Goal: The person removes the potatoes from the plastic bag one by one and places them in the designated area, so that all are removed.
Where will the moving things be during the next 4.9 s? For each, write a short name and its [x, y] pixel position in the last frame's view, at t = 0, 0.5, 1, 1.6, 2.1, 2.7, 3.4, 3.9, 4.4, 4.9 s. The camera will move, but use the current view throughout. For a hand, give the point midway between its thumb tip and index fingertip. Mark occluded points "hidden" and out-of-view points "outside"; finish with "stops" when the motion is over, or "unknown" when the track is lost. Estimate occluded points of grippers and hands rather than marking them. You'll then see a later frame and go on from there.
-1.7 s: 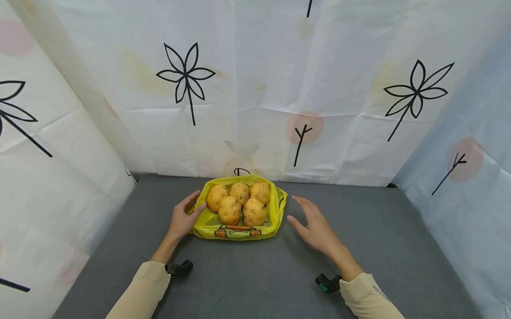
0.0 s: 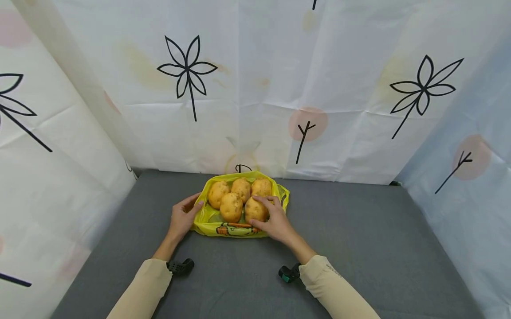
yellow potato: [256, 209] [256, 209] [261, 205] [291, 196] [303, 198] [303, 198] [305, 197] stops
right hand: [249, 210] [250, 210] [258, 204] [289, 193] [302, 193] [303, 191] [305, 190] [308, 188] [300, 184] [270, 196]

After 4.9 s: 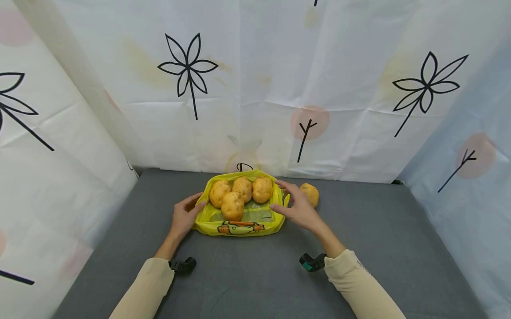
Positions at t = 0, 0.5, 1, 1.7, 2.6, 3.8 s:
yellow potato: [232, 206] [232, 206] [232, 206] [232, 206] [241, 202] [291, 200]
right hand: [271, 194] [246, 203] [232, 202] [227, 205] [237, 201] [291, 199]

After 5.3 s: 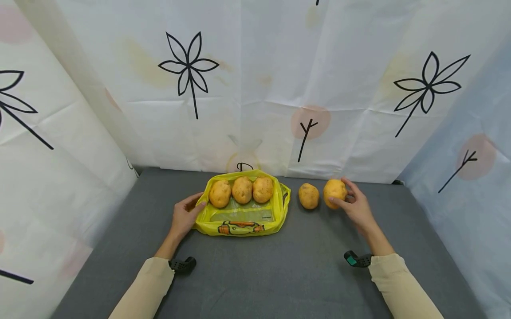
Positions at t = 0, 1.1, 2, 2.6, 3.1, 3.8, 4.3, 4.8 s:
right hand: [337, 187] [331, 191] [333, 188] [323, 179] [293, 180] [267, 184] [263, 186] [260, 185]

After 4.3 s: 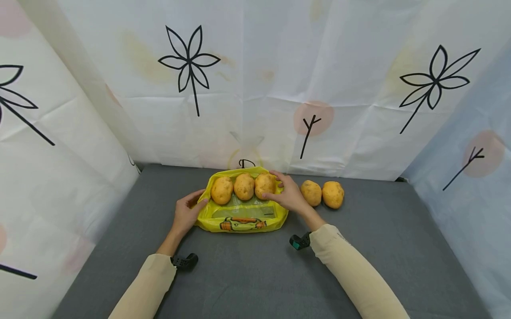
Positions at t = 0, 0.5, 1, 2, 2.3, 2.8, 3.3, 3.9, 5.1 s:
yellow potato: [265, 186] [265, 187] [265, 186] [272, 182] [280, 181] [303, 181] [325, 182] [347, 183] [357, 195]
right hand: [265, 183] [262, 182] [259, 183] [267, 181] [276, 180] [300, 180] [323, 181] [346, 180] [356, 189]

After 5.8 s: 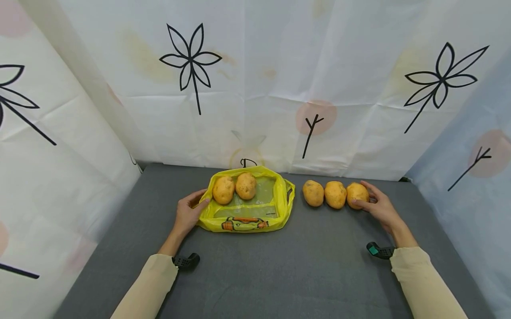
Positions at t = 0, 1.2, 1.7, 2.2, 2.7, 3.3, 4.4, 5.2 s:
right hand: [357, 190] [358, 188] [365, 183] [353, 178] [328, 177] [297, 178] [260, 182] [248, 183]

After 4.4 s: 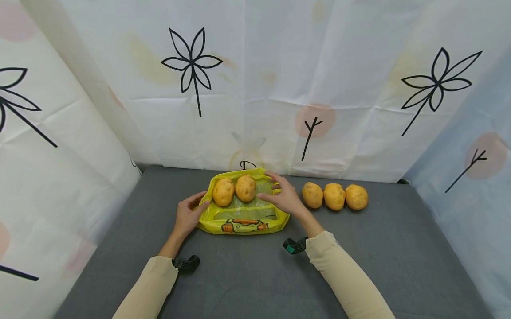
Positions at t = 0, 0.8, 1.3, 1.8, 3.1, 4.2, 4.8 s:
yellow potato: [245, 189] [245, 189] [246, 188] [245, 188] [259, 187] [297, 190] [320, 189]
right hand: [259, 184] [248, 185] [242, 185] [240, 186] [256, 187] [296, 191] [320, 189]

